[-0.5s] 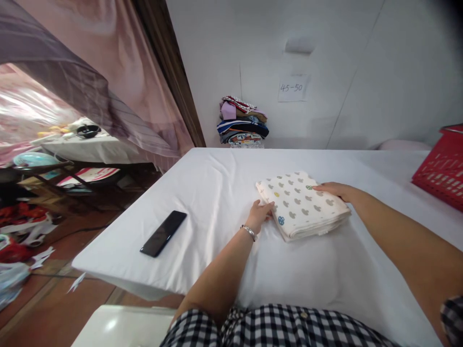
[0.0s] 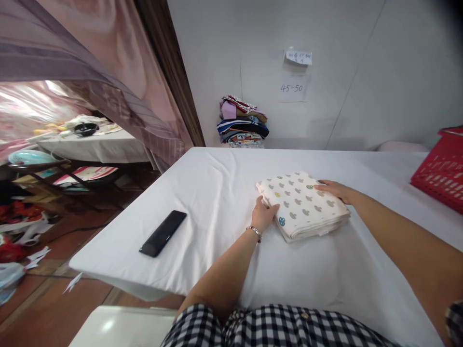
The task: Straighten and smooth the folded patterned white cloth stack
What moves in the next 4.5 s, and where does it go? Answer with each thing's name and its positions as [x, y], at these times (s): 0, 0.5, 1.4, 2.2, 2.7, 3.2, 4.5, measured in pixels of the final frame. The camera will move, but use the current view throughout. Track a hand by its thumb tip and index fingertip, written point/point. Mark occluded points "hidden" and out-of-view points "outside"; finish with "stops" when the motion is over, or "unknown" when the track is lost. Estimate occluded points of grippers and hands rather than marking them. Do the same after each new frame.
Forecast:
folded patterned white cloth stack: [302, 204] [302, 205] [303, 204] [305, 204] [304, 203] [299, 202] [281, 186]
left hand: [278, 205]/[263, 196] [282, 205]/[267, 200] [282, 207]/[278, 206] [259, 189]/[261, 186] [257, 187]/[258, 184] [269, 187]/[260, 187] [258, 204]/[255, 197]
right hand: [314, 186]/[316, 182] [314, 187]/[315, 179] [290, 206]/[285, 196] [291, 207]/[285, 197] [290, 207]/[284, 197] [312, 189]/[317, 181] [297, 206]/[294, 203]

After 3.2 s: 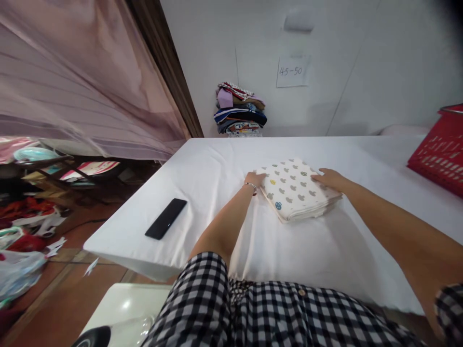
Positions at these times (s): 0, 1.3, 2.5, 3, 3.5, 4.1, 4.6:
folded patterned white cloth stack: [295, 188] [277, 173] stops
left hand: [266, 175]/[258, 175] [255, 191]/[252, 184] [257, 190]/[261, 185] [295, 200]/[298, 191] [295, 192]/[295, 192] [295, 195]/[296, 191] [299, 197]/[299, 193]
right hand: [309, 175]/[314, 168] [292, 191]/[290, 188] [309, 186]/[311, 193] [307, 190]/[308, 195] [305, 190]/[305, 193] [301, 189]/[304, 197] [299, 190]/[305, 198]

